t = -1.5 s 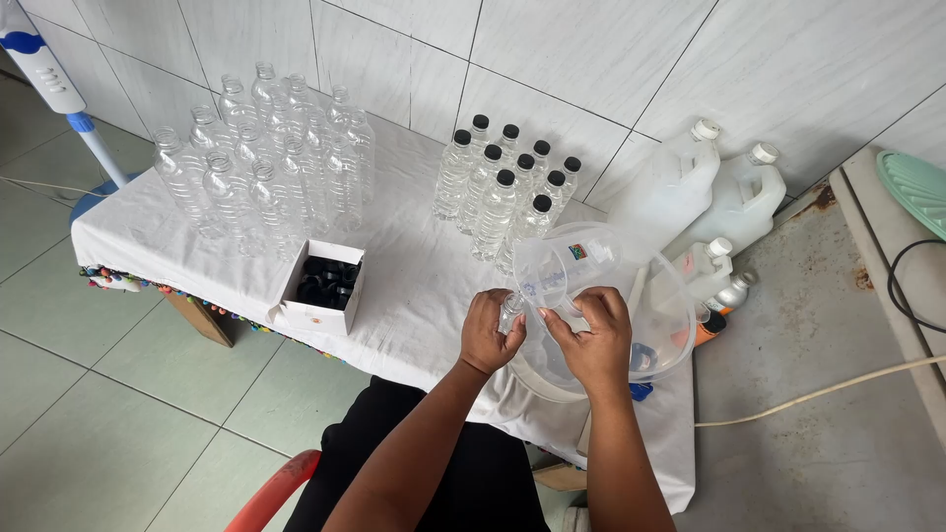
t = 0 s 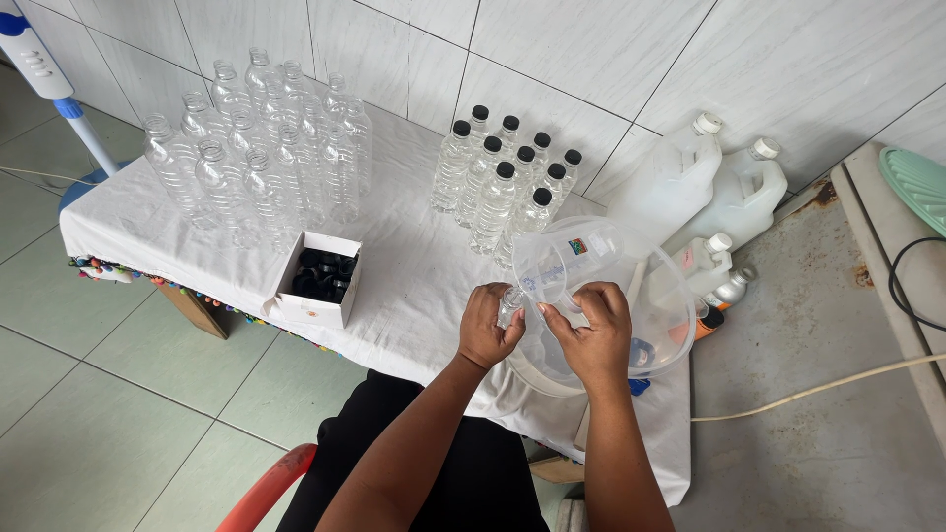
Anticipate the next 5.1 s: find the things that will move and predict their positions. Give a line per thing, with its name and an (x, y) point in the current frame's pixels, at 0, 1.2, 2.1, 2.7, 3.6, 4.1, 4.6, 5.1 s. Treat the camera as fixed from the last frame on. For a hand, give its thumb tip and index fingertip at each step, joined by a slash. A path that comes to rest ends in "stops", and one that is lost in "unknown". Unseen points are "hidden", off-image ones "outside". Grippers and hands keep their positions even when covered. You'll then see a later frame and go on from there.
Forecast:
clear plastic measuring jug: (562, 265) (560, 262) (560, 261) (560, 261) (561, 262) (576, 266) (585, 286) (574, 296)
right hand: (545, 303)/(573, 307) (545, 303)/(572, 306) (544, 303)/(572, 307) (544, 304)/(571, 307) (545, 302)/(574, 306) (569, 291)/(592, 300) (598, 280)/(608, 284) (569, 311)/(577, 306)

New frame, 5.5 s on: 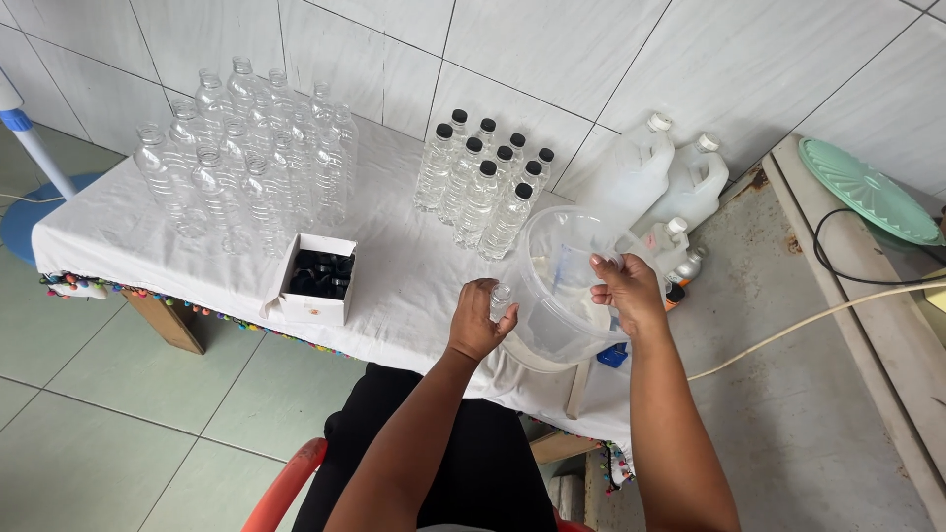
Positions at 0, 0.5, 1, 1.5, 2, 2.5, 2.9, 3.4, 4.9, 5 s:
clear plastic measuring jug: (573, 259) (557, 246) (553, 256) (547, 257) stops
right hand: (594, 255)/(607, 268) (552, 270)/(573, 276) (550, 284)/(575, 291) (546, 288)/(571, 290) stops

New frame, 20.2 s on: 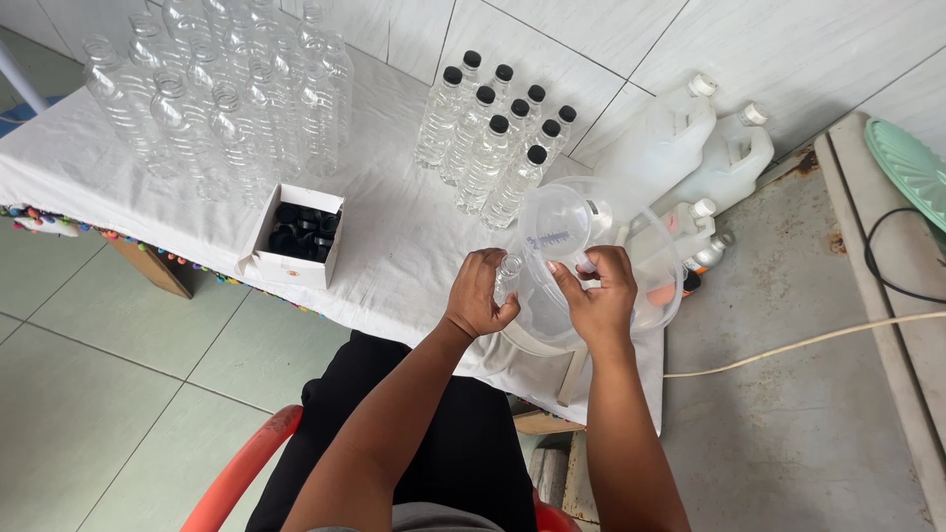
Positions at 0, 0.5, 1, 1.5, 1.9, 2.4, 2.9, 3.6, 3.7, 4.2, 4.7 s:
clear plastic measuring jug: (559, 229) (583, 250) (566, 278) (560, 282) (557, 279) (579, 251) (567, 229) (560, 230) stops
right hand: (554, 262)/(582, 270) (593, 264)/(608, 264) (579, 303)/(578, 301) (577, 307)/(577, 303) (572, 301)/(569, 298) (612, 252)/(608, 258) (581, 244)/(588, 258) (560, 265)/(580, 275) stops

